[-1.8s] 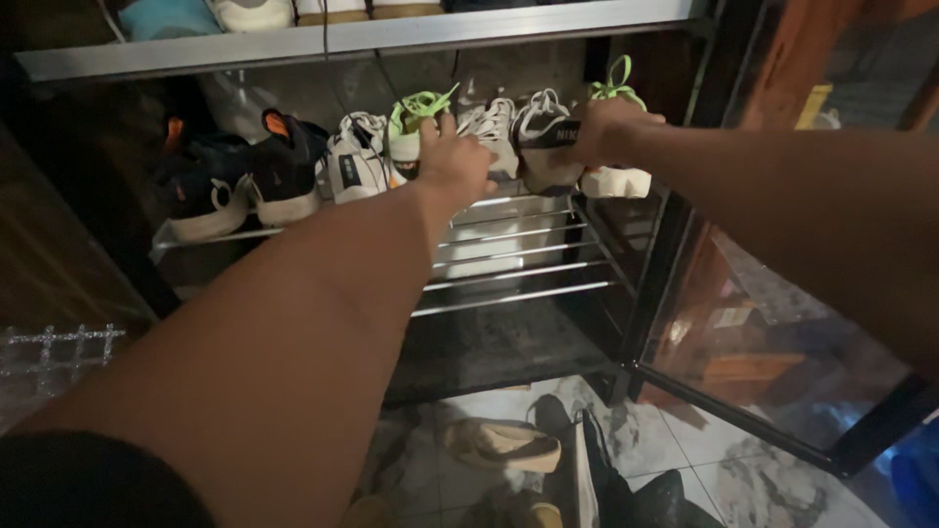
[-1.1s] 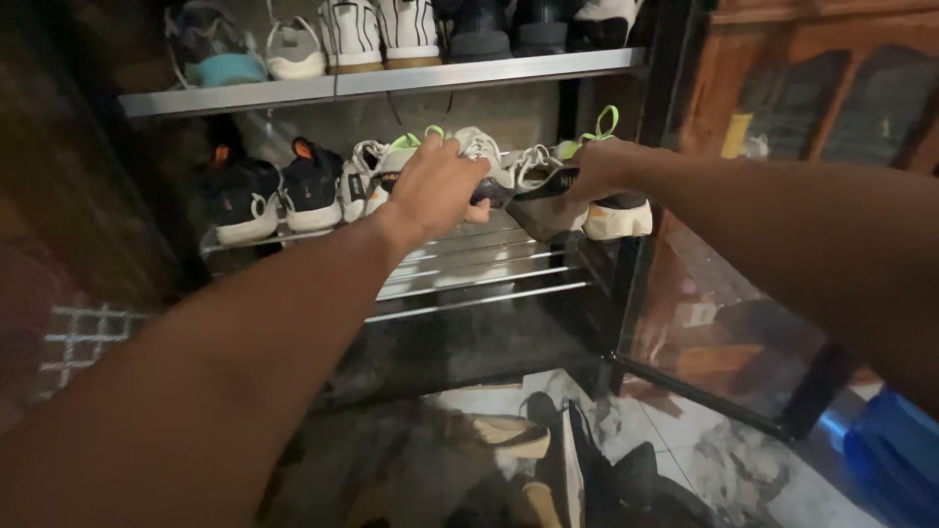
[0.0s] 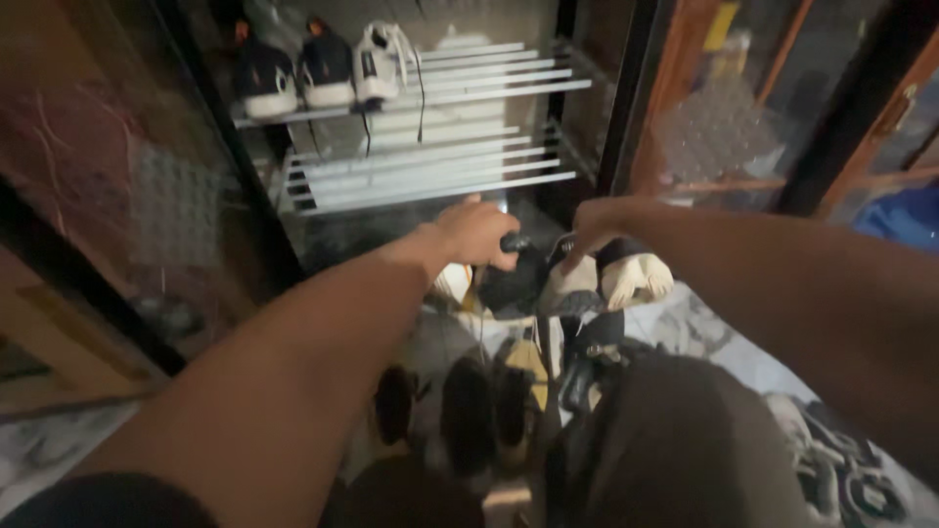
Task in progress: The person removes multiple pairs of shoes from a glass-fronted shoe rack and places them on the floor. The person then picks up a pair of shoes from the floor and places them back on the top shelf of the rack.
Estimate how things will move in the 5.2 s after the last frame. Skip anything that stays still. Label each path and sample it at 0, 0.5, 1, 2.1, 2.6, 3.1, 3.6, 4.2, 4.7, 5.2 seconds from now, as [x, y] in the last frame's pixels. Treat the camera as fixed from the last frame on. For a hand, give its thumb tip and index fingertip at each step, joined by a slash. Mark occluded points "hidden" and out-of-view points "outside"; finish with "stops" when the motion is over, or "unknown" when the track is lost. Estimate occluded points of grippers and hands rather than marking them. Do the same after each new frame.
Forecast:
green-laced running shoe and grey sneaker: [487, 279] [476, 318] [417, 365] [417, 365] [417, 365] [417, 365] [417, 365] [417, 365] hidden hidden
grey Nike sneaker and green running shoe: [605, 279] [580, 321] [565, 380] stops
black sneaker with orange tab: [266, 76] [266, 76] [266, 76] [282, 79] [298, 73] [345, 154] [347, 223] [378, 287] [394, 314] [394, 314]
black orange-tab sneaker and white sneaker: [354, 66] [354, 66] [354, 66] [365, 72] [394, 70] [455, 155] [474, 227] [494, 267] [481, 323] [481, 323]
left hand: [511, 266]/[509, 236] [501, 298]/[502, 278] [446, 142]/[441, 127] [312, 86]/[318, 47] [327, 77]/[332, 25] [368, 167]/[379, 126] [367, 229]/[381, 181] [397, 244]/[403, 215] [420, 224]/[424, 200] [432, 102]/[432, 80]
right hand: [569, 272]/[593, 245] [554, 301]/[570, 284] [477, 150]/[476, 134] [350, 79]/[353, 55] [383, 66]/[385, 41] [457, 155]/[457, 132] [461, 205]/[464, 183] [473, 231]/[478, 223] [463, 193]/[460, 190] [468, 87]/[465, 79]

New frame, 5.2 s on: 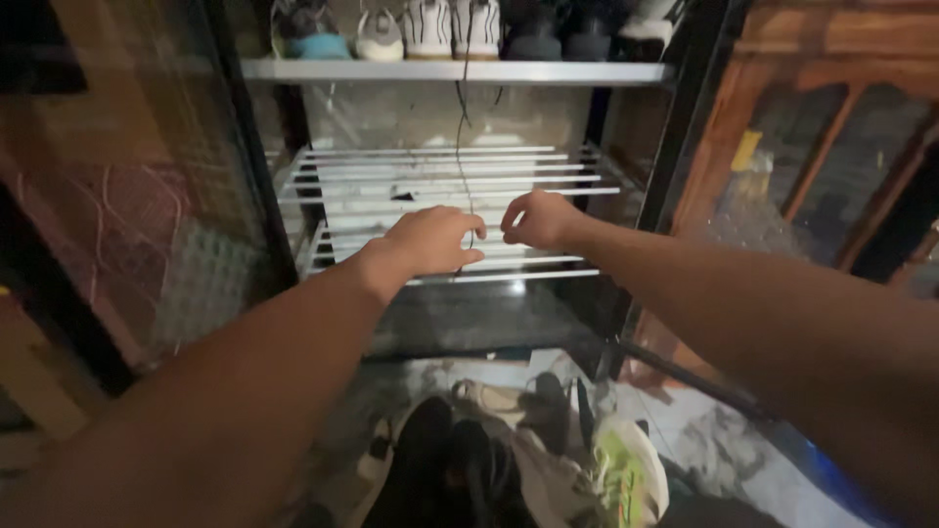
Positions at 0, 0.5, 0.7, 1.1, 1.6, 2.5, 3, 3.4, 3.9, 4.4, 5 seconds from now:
black shoe: [534, 32] [534, 32] [534, 32] [522, 2] outside outside [548, 2] [543, 47] [587, 251] [586, 387] [530, 481]
black shoe and black-and-white sneaker: [616, 29] [616, 29] [616, 29] [605, 14] [610, 6] outside [636, 24] [641, 56] [675, 263] [665, 406] [653, 498]
left hand: [477, 260]/[478, 238] [512, 100]/[516, 66] [537, 55]/[542, 10] [552, 45]/outside [542, 38]/outside [555, 26]/outside [558, 63]/[586, 33] [558, 129]/[586, 93] [594, 319]/[620, 292] [586, 433]/[611, 408] [563, 431]/[577, 413]
right hand: [511, 243]/[508, 233] [533, 70]/[537, 43] [578, 33]/outside [610, 24]/outside [614, 15]/outside [617, 14]/outside [619, 48]/[650, 17] [617, 108]/[642, 58] [656, 300]/[680, 261] [652, 434]/[666, 398] [639, 408]/[617, 397]

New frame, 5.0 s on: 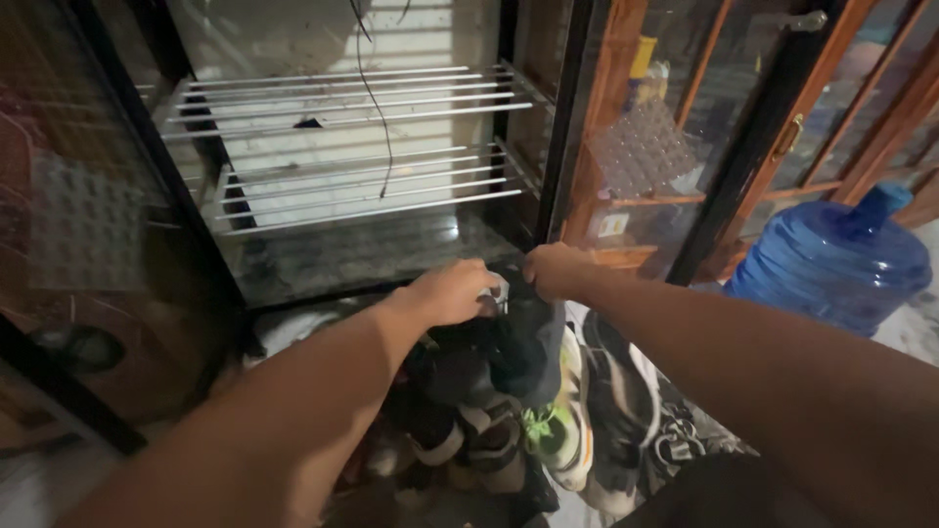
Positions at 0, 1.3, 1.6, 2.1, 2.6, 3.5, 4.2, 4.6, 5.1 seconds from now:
black shoe: [458, 359] hidden hidden hidden hidden [483, 391] stops
black shoe and black-and-white sneaker: [565, 359] hidden hidden hidden hidden [543, 372] stops
blue-heeled sneaker and small white sneaker: outside outside outside outside outside [189, 15] [246, 329] [280, 465] outside
pair of white sneakers with black stripes: outside outside outside outside outside [347, 11] [372, 284] [400, 390] [445, 522]
left hand: [484, 314]/[495, 297] outside outside outside outside [251, 36]/[235, 9] [306, 329]/[305, 314] [329, 471]/[333, 447] outside
right hand: [549, 287]/[531, 281] outside outside outside outside [315, 9]/outside [345, 303]/[351, 258] [377, 421]/[384, 377] outside

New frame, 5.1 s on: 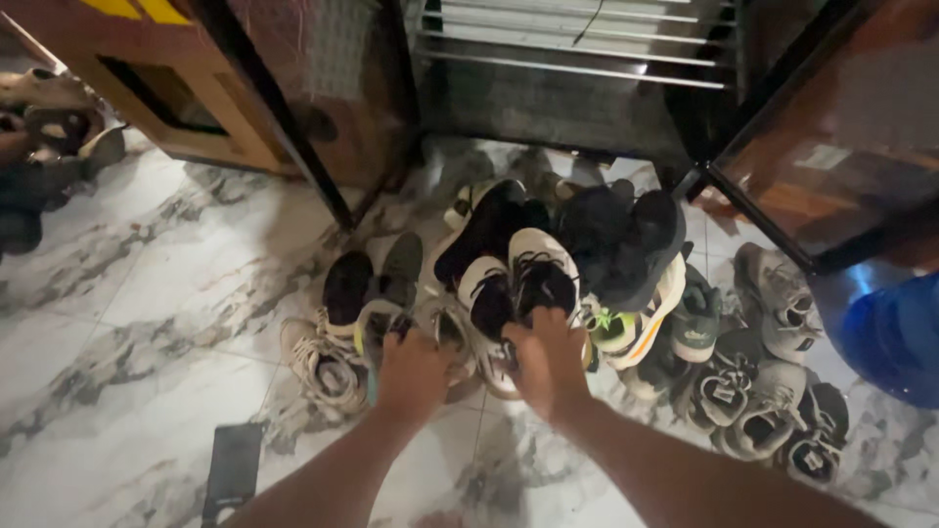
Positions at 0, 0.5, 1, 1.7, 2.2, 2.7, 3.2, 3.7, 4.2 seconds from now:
blue-heeled sneaker and small white sneaker: [411, 340] [414, 417] [409, 429] [424, 454] stops
pair of white sneakers with black stripes: [521, 301] [532, 389] [520, 422] [518, 443] stops
left hand: [454, 373]/[454, 366] [452, 463]/[448, 453] [421, 467]/[432, 461] [487, 304]/[484, 281] outside outside outside outside outside
right hand: [505, 365]/[506, 340] [499, 459]/[514, 427] [493, 477]/[507, 441] [528, 285]/[539, 256] outside outside outside outside outside

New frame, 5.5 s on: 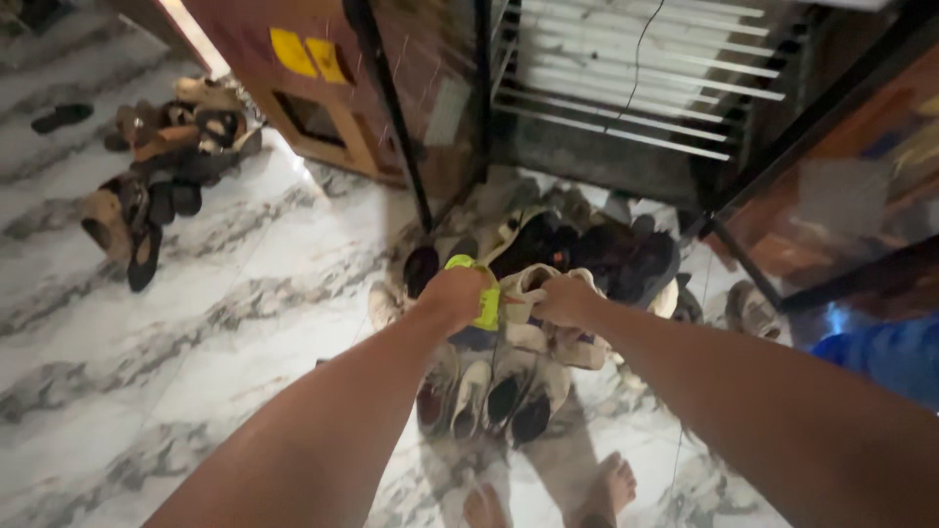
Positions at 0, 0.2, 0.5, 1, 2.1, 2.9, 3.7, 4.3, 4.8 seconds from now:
neon yellow shoe with navy heel: [474, 301] [470, 330] [468, 342] [469, 354] hidden hidden hidden [442, 360] [442, 360]
pair of beige sneakers with blue heel tabs: [550, 315] [542, 339] [532, 347] [527, 355] hidden hidden hidden [513, 372] [513, 372]
pink sneaker: outside outside outside outside outside outside outside [505, 220] [479, 336]
neon yellow shoe with navy heel: outside outside outside outside outside outside outside [550, 238] [526, 342]
left hand: [473, 310]/[481, 294] [470, 321]/[478, 307] [463, 325]/[470, 319] [471, 334]/[482, 322] [551, 111]/[561, 69] outside outside [492, 246]/[509, 226] [488, 333]/[484, 325]
right hand: [533, 312]/[550, 303] [526, 338]/[538, 327] [515, 346]/[522, 333] [512, 334]/[509, 324] [602, 62]/[597, 34] outside outside [540, 242]/[543, 219] [520, 341]/[520, 321]

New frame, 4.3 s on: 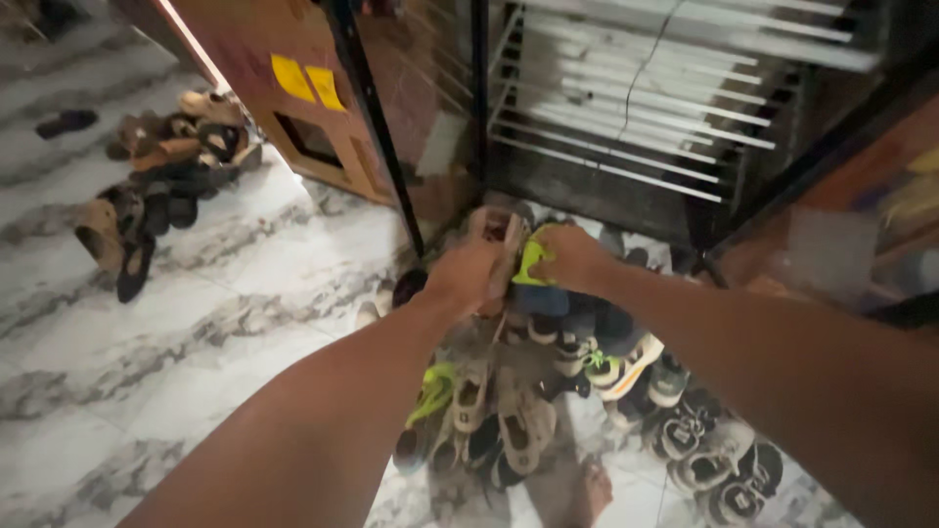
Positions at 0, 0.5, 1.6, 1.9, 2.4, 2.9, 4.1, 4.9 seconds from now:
pink sneaker: [494, 252] [465, 368] hidden hidden hidden hidden hidden hidden
neon yellow shoe with navy heel: [543, 271] [515, 376] hidden hidden hidden hidden hidden hidden
small white and grey sneaker: outside outside outside outside outside outside [466, 331] hidden
grey sneaker with light blue heel: outside outside outside outside outside outside [526, 356] hidden
left hand: [482, 277]/[501, 256] [476, 364]/[472, 354] outside outside outside outside [470, 350]/[481, 322] [647, 66]/[654, 31]
right hand: [532, 274]/[537, 250] [509, 373]/[510, 352] outside outside outside outside [525, 351]/[535, 331] [685, 63]/[687, 48]

